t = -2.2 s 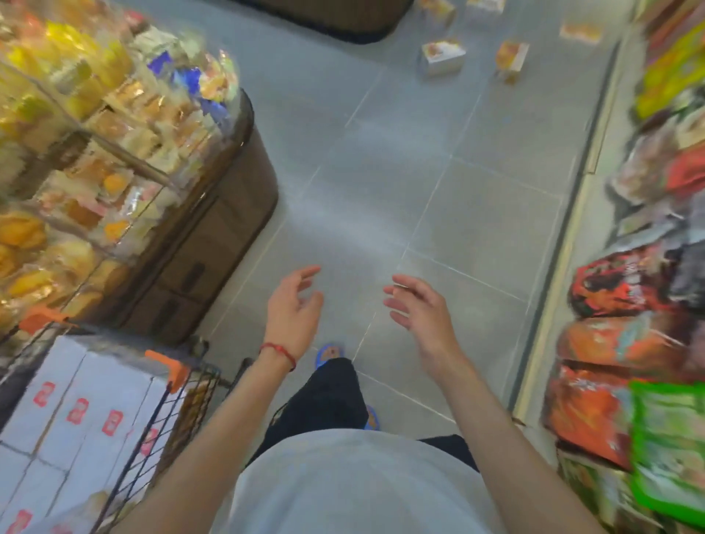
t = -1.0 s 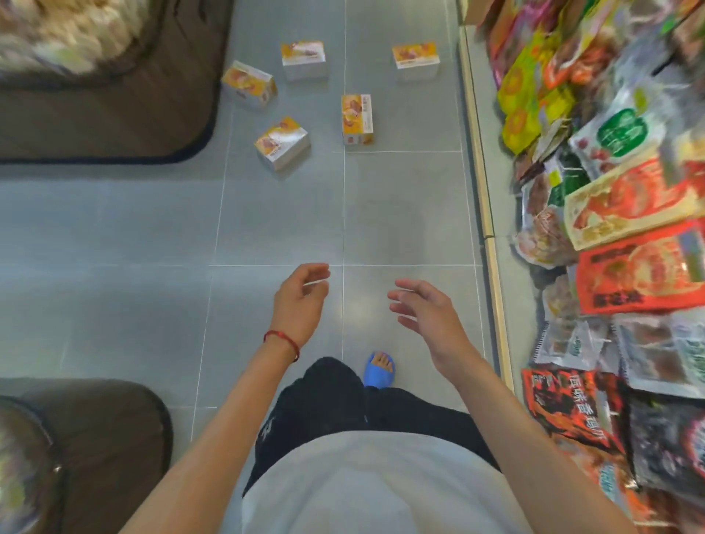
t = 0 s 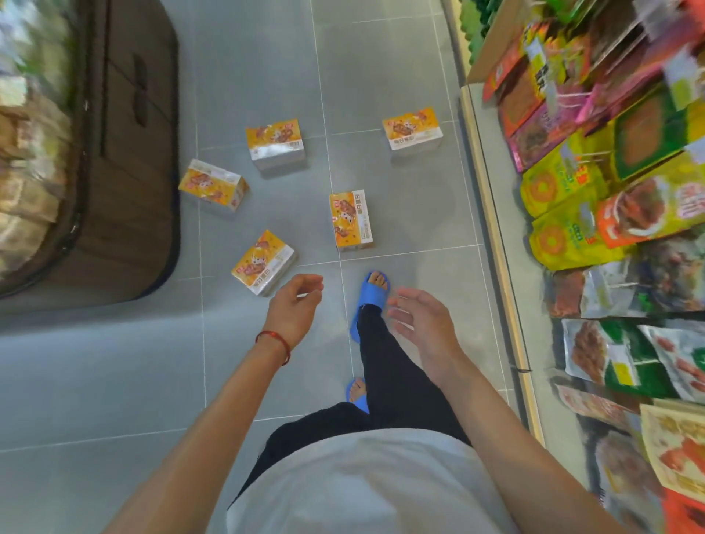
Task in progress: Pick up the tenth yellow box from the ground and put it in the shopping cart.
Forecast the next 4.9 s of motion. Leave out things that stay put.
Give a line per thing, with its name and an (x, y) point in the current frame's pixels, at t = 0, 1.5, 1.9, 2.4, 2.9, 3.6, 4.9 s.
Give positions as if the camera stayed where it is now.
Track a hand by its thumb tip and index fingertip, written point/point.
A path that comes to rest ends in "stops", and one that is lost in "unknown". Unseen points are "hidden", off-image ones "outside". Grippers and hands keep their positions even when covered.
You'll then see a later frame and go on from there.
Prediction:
yellow and white snack box: (351, 220) (351, 220) (348, 220) (357, 222) (348, 218) (339, 260) outside
left hand: (313, 293)/(320, 279) (342, 203)/(343, 205) (336, 219)/(343, 241) (333, 224)/(336, 238) (316, 228)/(316, 244) (332, 292)/(320, 316) outside
right hand: (398, 302)/(394, 293) (368, 164)/(369, 169) (350, 187)/(353, 184) (342, 195)/(353, 194) (321, 175)/(337, 179) (324, 201)/(304, 212) outside

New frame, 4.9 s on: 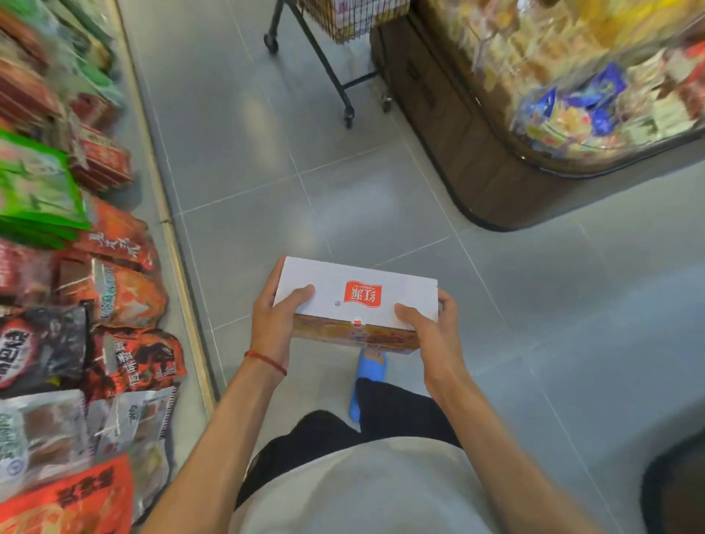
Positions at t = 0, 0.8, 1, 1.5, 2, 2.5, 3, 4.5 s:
yellow and white snack box: (358, 303) outside outside outside outside outside outside outside
left hand: (307, 282)/(296, 261) outside outside outside outside outside outside outside
right hand: (399, 310)/(422, 289) (312, 9)/(335, 3) outside outside outside outside outside outside

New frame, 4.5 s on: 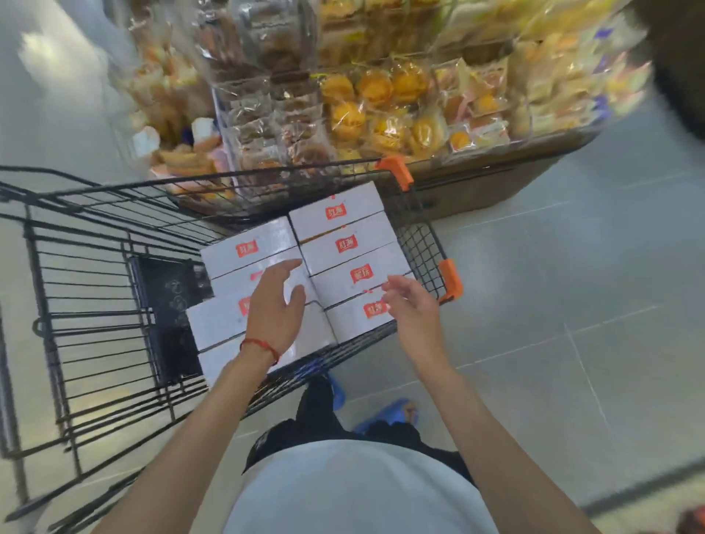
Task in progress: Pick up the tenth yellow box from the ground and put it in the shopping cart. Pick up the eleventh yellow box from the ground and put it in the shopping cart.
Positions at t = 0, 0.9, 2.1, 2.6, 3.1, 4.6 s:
left hand: (297, 285)/(298, 263) outside outside outside outside outside
right hand: (388, 291)/(385, 281) outside outside outside outside outside

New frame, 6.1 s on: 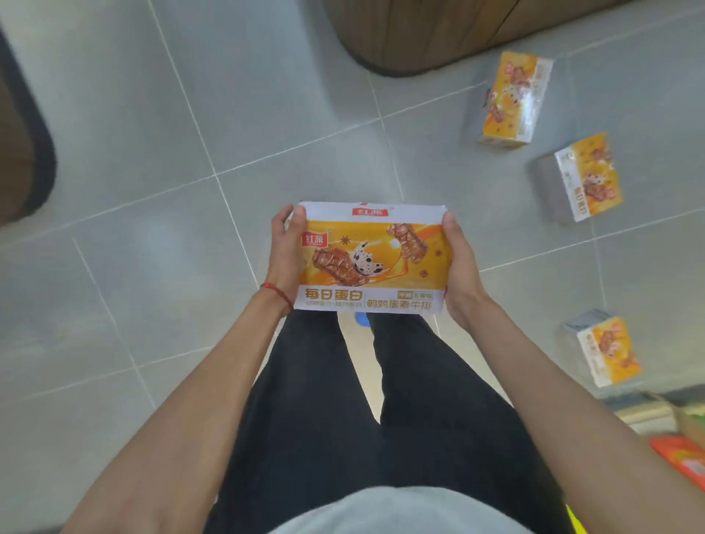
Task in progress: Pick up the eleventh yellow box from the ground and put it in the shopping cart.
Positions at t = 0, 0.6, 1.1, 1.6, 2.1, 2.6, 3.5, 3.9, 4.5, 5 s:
yellow and white snack box: (372, 258) (271, 372) outside outside outside outside outside outside outside outside
left hand: (306, 208)/(302, 215) (135, 406)/(181, 367) outside outside outside outside outside outside outside outside
right hand: (445, 214)/(410, 232) (305, 321)/(306, 319) outside/(77, 518) outside outside outside outside outside outside outside

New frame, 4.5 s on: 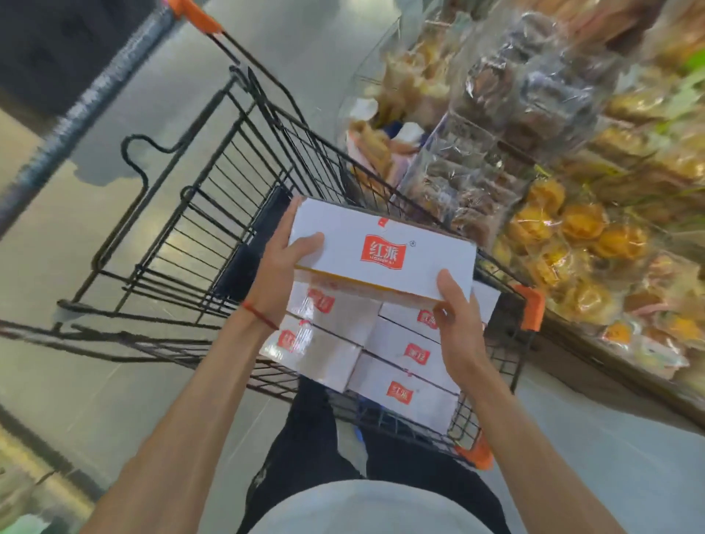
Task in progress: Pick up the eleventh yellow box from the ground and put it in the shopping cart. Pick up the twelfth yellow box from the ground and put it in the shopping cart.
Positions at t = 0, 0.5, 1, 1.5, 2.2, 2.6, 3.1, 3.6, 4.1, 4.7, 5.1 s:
yellow and white snack box: (381, 253) (347, 257) (338, 266) (338, 260) (335, 265) (335, 265) hidden hidden hidden hidden hidden
left hand: (325, 242)/(312, 207) (311, 228)/(306, 205) (307, 236)/(306, 225) (309, 250)/(300, 226) (431, 434)/(452, 428) outside outside outside outside outside outside
right hand: (437, 271)/(434, 263) (378, 268)/(389, 257) (366, 271)/(381, 267) (387, 293)/(394, 289) (464, 504)/(479, 501) outside outside outside outside outside unknown

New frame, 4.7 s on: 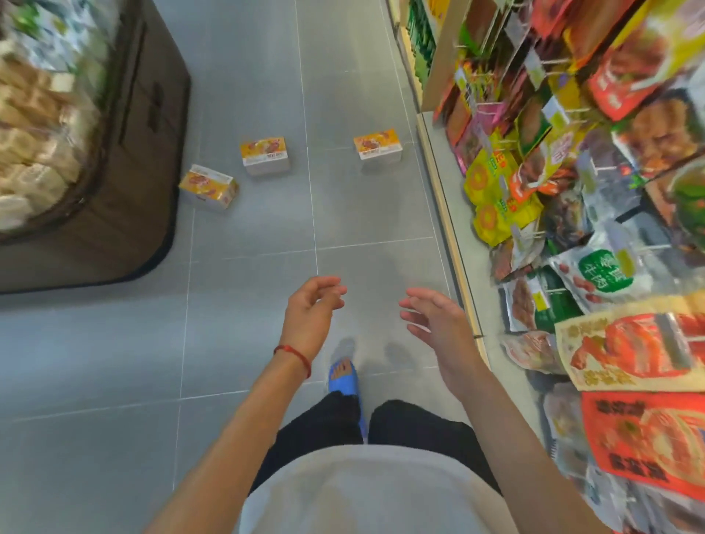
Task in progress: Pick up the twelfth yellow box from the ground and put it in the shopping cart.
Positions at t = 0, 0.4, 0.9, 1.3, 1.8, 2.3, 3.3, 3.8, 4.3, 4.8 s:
yellow and white snack box: (378, 146) (378, 146) (378, 146) (378, 146) (378, 146) (377, 145) (366, 109) (349, 55) (325, 41) (309, 86)
left hand: (337, 292)/(343, 281) (350, 139)/(357, 130) (361, 41)/(363, 41) (349, 24)/(351, 26) (357, 88)/(359, 89) (364, 135)/(355, 142) (341, 84)/(345, 104) (314, 28)/(322, 46) (289, 20)/(294, 40) (280, 69)/(283, 99)
right hand: (411, 301)/(404, 293) (420, 144)/(414, 137) (405, 40)/(401, 37) (394, 24)/(391, 27) (402, 85)/(399, 87) (392, 124)/(396, 131) (380, 73)/(383, 87) (360, 11)/(367, 25) outside/(330, 3) (278, 32)/(283, 44)

